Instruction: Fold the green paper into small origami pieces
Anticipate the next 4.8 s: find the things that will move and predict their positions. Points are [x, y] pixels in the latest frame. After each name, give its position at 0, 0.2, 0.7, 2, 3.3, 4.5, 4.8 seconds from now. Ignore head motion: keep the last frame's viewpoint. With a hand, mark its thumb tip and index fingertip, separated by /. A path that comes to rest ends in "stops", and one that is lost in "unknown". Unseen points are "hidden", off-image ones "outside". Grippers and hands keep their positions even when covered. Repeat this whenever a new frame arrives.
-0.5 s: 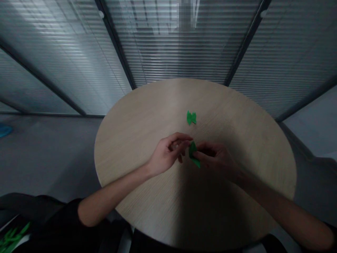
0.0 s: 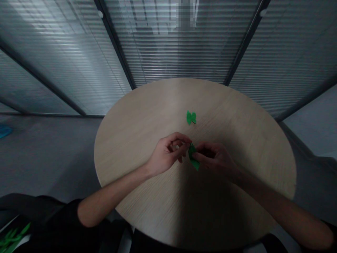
left hand: [190, 146]/[190, 144] [190, 146]/[190, 145] [191, 150]/[188, 146] [188, 154]/[187, 151] [188, 153]/[191, 153] [188, 153]/[191, 151] [188, 153]/[189, 151]

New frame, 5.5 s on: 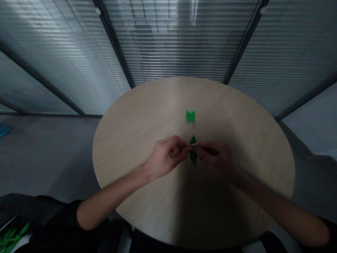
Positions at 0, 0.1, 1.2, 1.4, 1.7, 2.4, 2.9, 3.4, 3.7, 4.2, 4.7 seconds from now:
folded green origami paper: [193, 151] [193, 151] [195, 153] [193, 154] [193, 154] [194, 156] [194, 156] [192, 150] [191, 148] [189, 146] [186, 140]
left hand: [189, 149]/[187, 151] [189, 150]/[188, 150] [189, 153]/[190, 152] [188, 150]/[187, 150] [189, 150]/[188, 151] [191, 152]/[189, 155] [192, 153]/[190, 155] [190, 148]/[187, 152] [190, 147]/[186, 149] [188, 143]/[185, 146] [183, 138]/[183, 139]
right hand: [193, 149]/[191, 150] [193, 149]/[191, 149] [192, 149]/[193, 152] [193, 147]/[193, 152] [192, 148]/[194, 152] [192, 148]/[193, 151] [193, 148]/[194, 153] [193, 148]/[193, 149] [192, 147]/[192, 150] [192, 144]/[190, 146] [196, 136]/[196, 140]

